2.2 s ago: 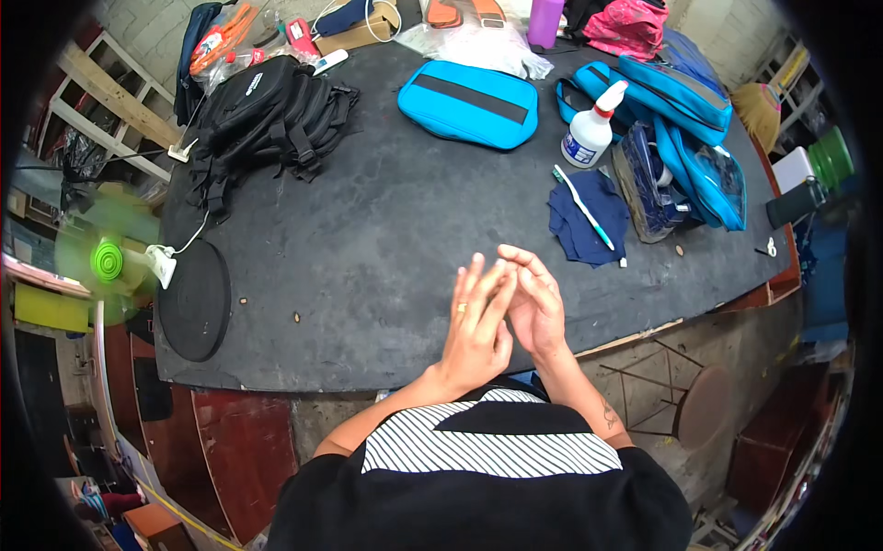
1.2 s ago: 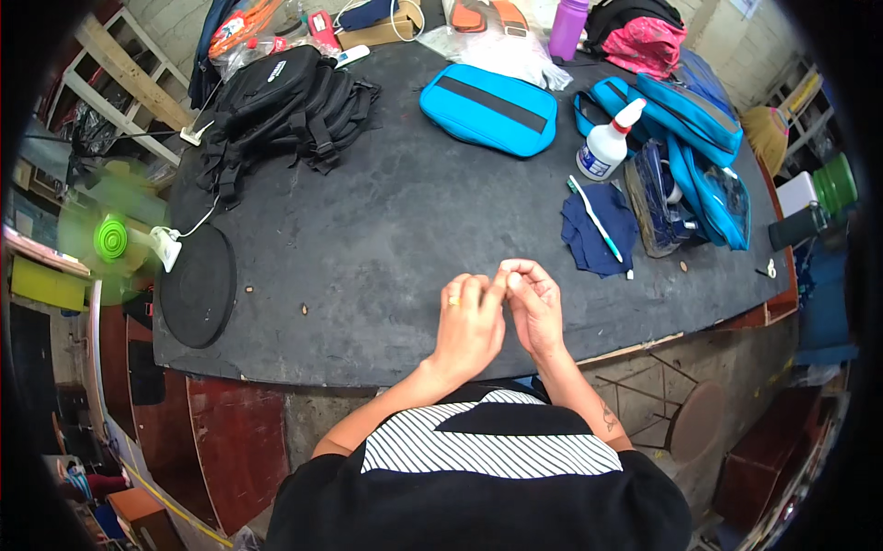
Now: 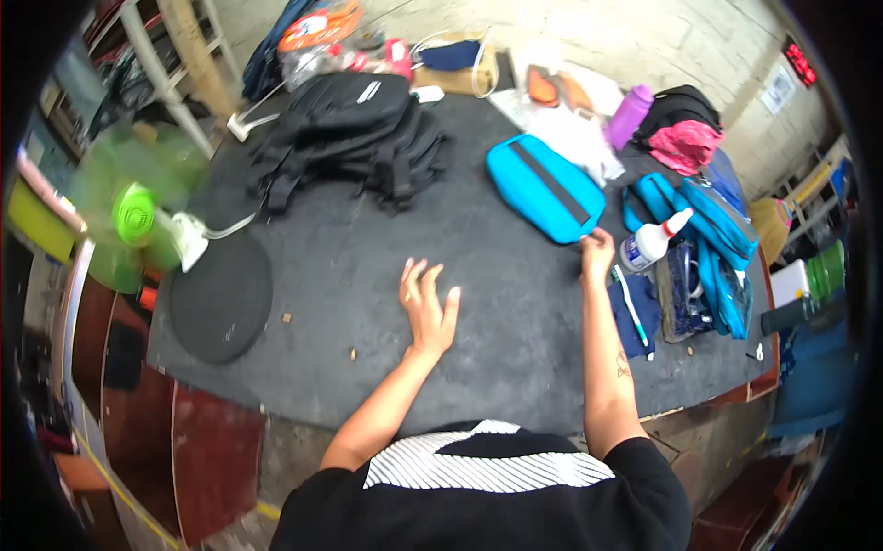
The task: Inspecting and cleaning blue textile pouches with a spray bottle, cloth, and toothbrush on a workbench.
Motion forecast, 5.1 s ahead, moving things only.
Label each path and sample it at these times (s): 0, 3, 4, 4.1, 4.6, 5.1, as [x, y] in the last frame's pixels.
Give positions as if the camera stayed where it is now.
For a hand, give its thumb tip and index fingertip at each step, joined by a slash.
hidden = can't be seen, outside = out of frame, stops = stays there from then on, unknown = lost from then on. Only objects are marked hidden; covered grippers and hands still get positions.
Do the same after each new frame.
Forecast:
blue pouch with black strap and clear panel: [545, 189] [540, 273] [545, 265] [549, 248] [520, 236] [537, 229]
left hand: [457, 294]/[439, 268] [507, 313]/[516, 258] [525, 231]/[529, 233] [530, 238]/[528, 222] [491, 228]/[498, 212] [468, 224]/[482, 240]
right hand: [577, 236]/[588, 228] [585, 237]/[595, 218] [599, 276]/[616, 246] [601, 265]/[618, 250] [577, 283]/[574, 278] [597, 268]/[591, 253]

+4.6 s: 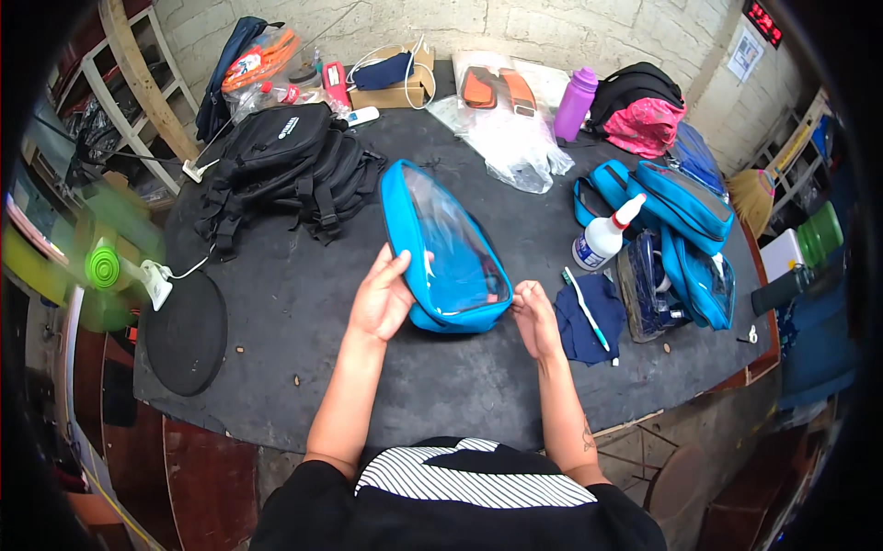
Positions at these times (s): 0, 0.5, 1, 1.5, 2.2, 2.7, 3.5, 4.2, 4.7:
blue pouch with black strap and clear panel: [441, 255] [457, 246] [462, 266] [454, 259] [431, 295] [468, 239] [488, 248] [501, 251] [469, 251]
left hand: [403, 253]/[414, 233] [383, 250]/[402, 264] [396, 255]/[410, 258] [398, 268]/[409, 263] [449, 281]/[490, 279] [385, 218]/[409, 221] [450, 261]/[453, 226] [473, 262]/[478, 237] [404, 220]/[423, 226]
right hand: [517, 297]/[515, 291] [532, 279]/[526, 264] [537, 255]/[524, 254] [537, 250]/[530, 260] [509, 227]/[504, 248] [564, 230]/[535, 214] [542, 274]/[579, 217] [607, 222]/[605, 215] [550, 262]/[535, 249]

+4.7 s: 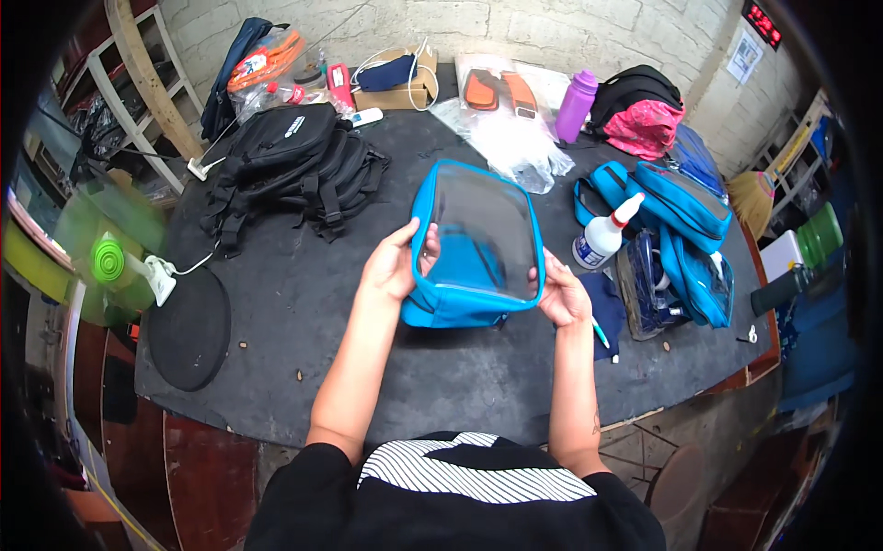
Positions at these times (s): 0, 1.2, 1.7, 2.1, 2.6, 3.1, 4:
blue pouch with black strap and clear panel: [473, 248] [489, 252] [482, 254] [387, 196] [406, 216] [408, 220] [401, 220]
left hand: [411, 217]/[430, 223] [446, 235]/[465, 224] [466, 249]/[471, 230] [409, 222]/[405, 202] [419, 239]/[406, 207] [414, 239]/[394, 209] [406, 236]/[389, 207]
right hand: [552, 260]/[538, 248] [564, 226]/[562, 221] [548, 217]/[533, 208] [563, 299]/[575, 286] [572, 305]/[580, 292] unknown

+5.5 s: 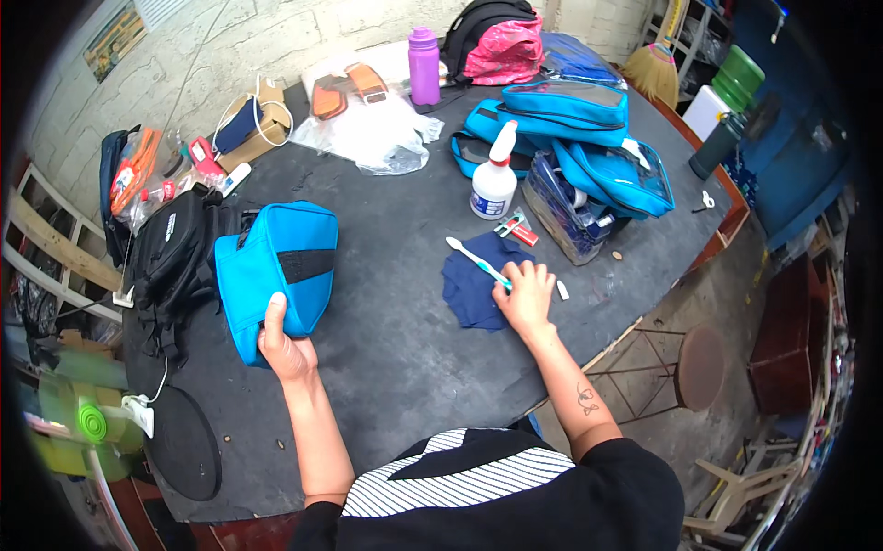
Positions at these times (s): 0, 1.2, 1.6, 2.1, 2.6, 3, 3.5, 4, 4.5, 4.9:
blue pouch with black strap and clear panel: [279, 275] [293, 299] [292, 301] [294, 301] [301, 296] [296, 297] [289, 304] [293, 305] [327, 292] [308, 309]
small metal thread snips: [508, 226] [359, 252] [357, 251] [357, 255] [373, 249] [377, 266] [355, 254] [364, 238] [373, 222] [354, 245]
navy cloth: [483, 281] [414, 323] stops
white and teal toothbrush: [483, 264] [456, 289] stops
left hand: [273, 297]/[259, 273] [331, 285]/[293, 270] [333, 283]/[268, 277] [333, 285]/[274, 279] [344, 287]/[291, 276] [323, 284]/[275, 276] [326, 285]/[268, 281] [335, 283]/[274, 280] [295, 290]/[299, 261] [310, 297]/[302, 266]
right hand: [499, 286]/[508, 275] [345, 262]/[364, 249] [345, 260]/[369, 251] [342, 261]/[367, 253] [353, 258]/[378, 262] [362, 234]/[374, 252] [375, 257]/[365, 238] [367, 265]/[362, 253] [349, 243]/[354, 200] [378, 240]/[349, 240]

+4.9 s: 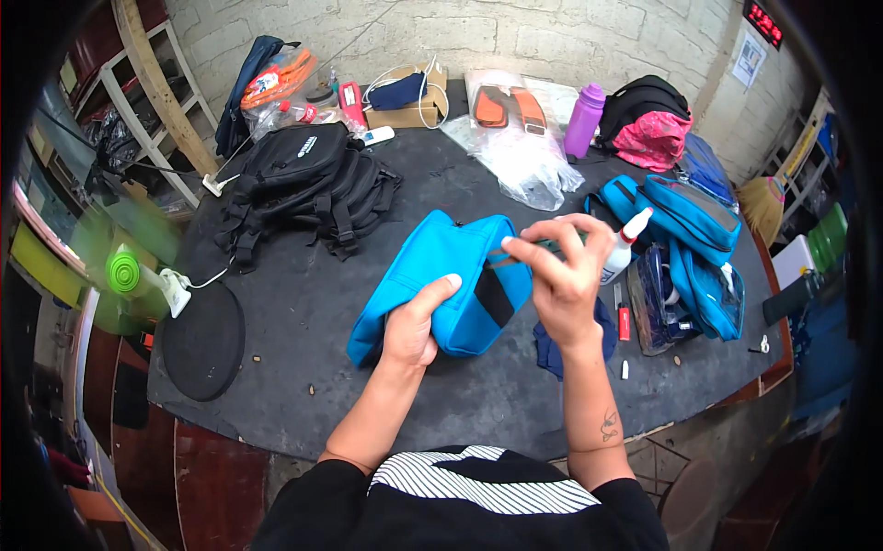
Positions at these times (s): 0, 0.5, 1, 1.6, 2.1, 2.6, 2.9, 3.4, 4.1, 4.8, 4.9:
blue pouch with black strap and clear panel: [441, 285] [436, 280] [432, 277] [429, 274] [434, 274] [475, 263] [481, 251] [461, 275] [464, 283] [465, 292] [462, 292]
small metal thread snips: [524, 252] [518, 266] [520, 267] [517, 253] [522, 242] [563, 253] [571, 250] [547, 270] [560, 211] [483, 261] [475, 258]
left hand: [455, 276]/[450, 245] [456, 282]/[447, 246] [448, 282]/[436, 245] [444, 282]/[432, 245] [450, 285]/[436, 244] [403, 233]/[447, 232] [418, 241]/[436, 238] [398, 225]/[416, 224] [428, 309]/[431, 284] [442, 287]/[443, 270] [444, 292]/[444, 273]
right hand: [536, 257]/[517, 245] [517, 276]/[502, 261] [524, 281]/[507, 259] [533, 263]/[515, 246] [535, 245]/[524, 232] [533, 246]/[526, 246] [559, 234]/[535, 241] [520, 265]/[548, 224] [532, 212]/[563, 207] [477, 288]/[496, 252] [472, 286]/[488, 245]

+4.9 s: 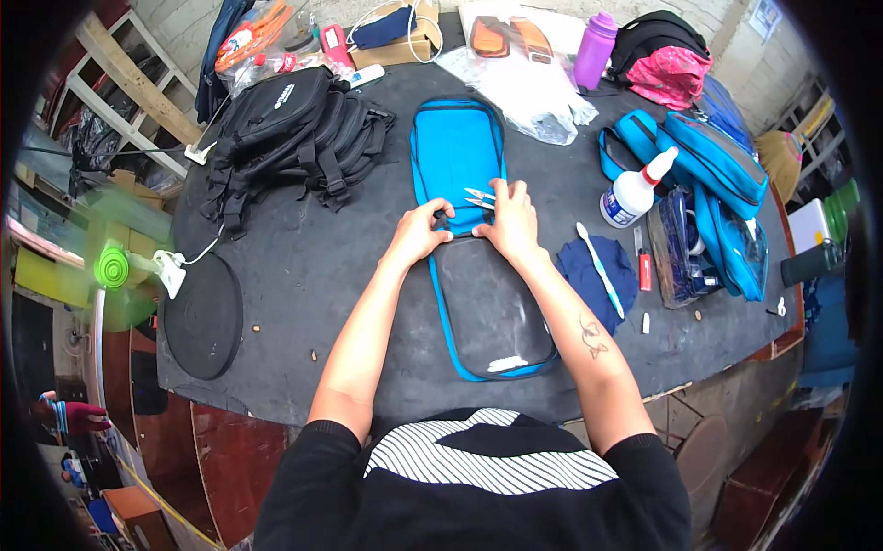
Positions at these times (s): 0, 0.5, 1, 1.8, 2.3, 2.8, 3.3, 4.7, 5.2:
blue pouch with black strap and clear panel: [469, 237] [468, 229] [468, 228] [463, 216] [465, 218] [466, 217] [465, 217] [470, 205] [470, 205]
small metal thread snips: [481, 200] [483, 194] [491, 193] [469, 233] [467, 229] [458, 232] [452, 230] [633, 279] hidden
white spray bottle: [631, 196] [631, 196] [631, 196] [631, 196] [631, 196] [631, 196] [631, 196] [621, 172] [566, 282]
left hand: [449, 238]/[448, 217] [441, 215]/[442, 203] [450, 233]/[450, 232] [450, 227]/[451, 226] [451, 225]/[448, 227] [443, 221]/[438, 226] [442, 221]/[437, 226] [440, 260]/[441, 231] [427, 244]/[426, 217]
right hand: [479, 231]/[495, 185] [475, 223]/[493, 185] [489, 217]/[501, 185] [486, 235]/[482, 223] [483, 227]/[477, 222] [471, 232]/[466, 223] [462, 229]/[457, 222] [620, 139]/[639, 131] [562, 231]/[557, 211]

